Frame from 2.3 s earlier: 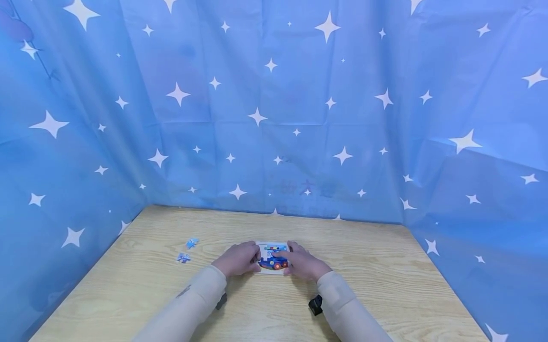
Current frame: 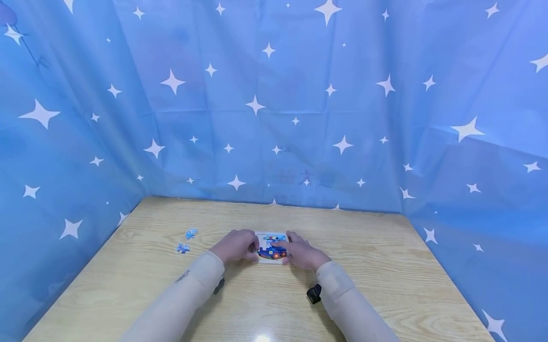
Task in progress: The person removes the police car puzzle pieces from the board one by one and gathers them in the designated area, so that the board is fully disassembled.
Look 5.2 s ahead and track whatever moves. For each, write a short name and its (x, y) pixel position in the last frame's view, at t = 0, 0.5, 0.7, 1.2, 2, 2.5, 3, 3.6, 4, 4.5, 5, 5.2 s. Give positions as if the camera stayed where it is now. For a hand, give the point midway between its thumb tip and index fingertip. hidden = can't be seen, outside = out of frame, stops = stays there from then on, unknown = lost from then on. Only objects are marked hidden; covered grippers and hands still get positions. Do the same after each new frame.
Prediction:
dark blue and yellow puzzle piece: (262, 254) (262, 253) (262, 253) (260, 254) (258, 253) (250, 252) (238, 250) (223, 248) (212, 248) (199, 250) (187, 253) (184, 257)
left hand: (264, 256) (263, 256) (262, 256) (262, 258) (259, 255) (251, 253) (240, 252) (224, 250) (213, 251) (200, 253) (188, 258) (184, 261)

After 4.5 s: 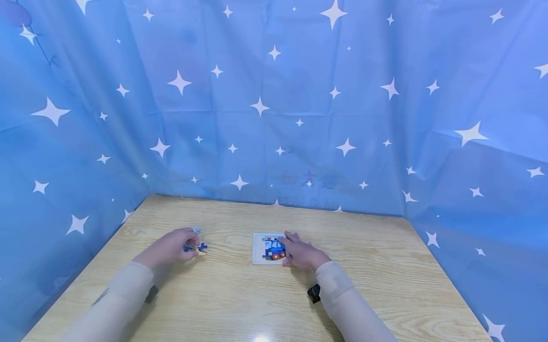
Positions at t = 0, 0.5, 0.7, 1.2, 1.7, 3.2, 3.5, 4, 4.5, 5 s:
dark blue and yellow puzzle piece: (202, 248) (191, 252) (187, 255) (181, 259) (177, 262) hidden hidden (177, 262) stops
left hand: (203, 252) (192, 256) (187, 259) (181, 265) (177, 267) (214, 254) (233, 256) (261, 256) (271, 259) (272, 261)

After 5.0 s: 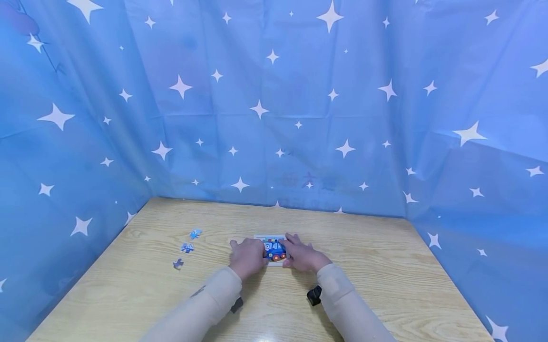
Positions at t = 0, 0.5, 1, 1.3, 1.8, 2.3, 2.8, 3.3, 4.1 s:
left hand: (272, 262) (273, 263) (274, 258) (274, 257) (275, 258) (275, 258) (274, 259) (272, 244) (271, 245)

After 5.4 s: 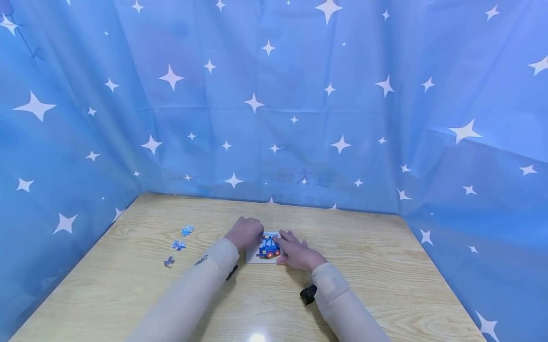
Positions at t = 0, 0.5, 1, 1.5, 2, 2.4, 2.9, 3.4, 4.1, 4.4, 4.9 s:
light blue puzzle piece with siren: (265, 237) (265, 238) (264, 237) (264, 237) (264, 237) (264, 235) (263, 236) (262, 236) (255, 237) (244, 235) (227, 231)
left hand: (267, 240) (267, 240) (267, 240) (267, 239) (267, 238) (266, 238) (266, 239) (266, 237) (257, 237) (248, 236) (230, 233)

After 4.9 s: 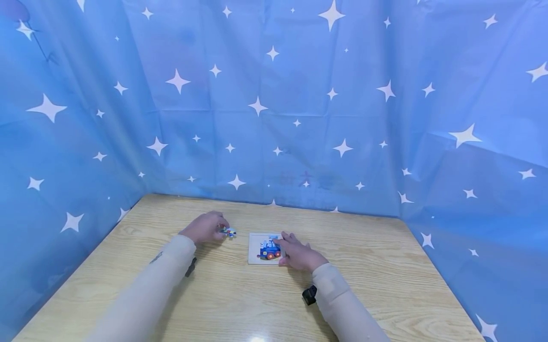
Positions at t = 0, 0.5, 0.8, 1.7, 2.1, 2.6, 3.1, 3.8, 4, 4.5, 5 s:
light blue puzzle piece with siren: (230, 232) (217, 231) (211, 231) (206, 235) stops
left hand: (233, 234) (221, 234) (215, 233) (210, 234) (212, 235) (213, 233) (242, 235) (268, 249) stops

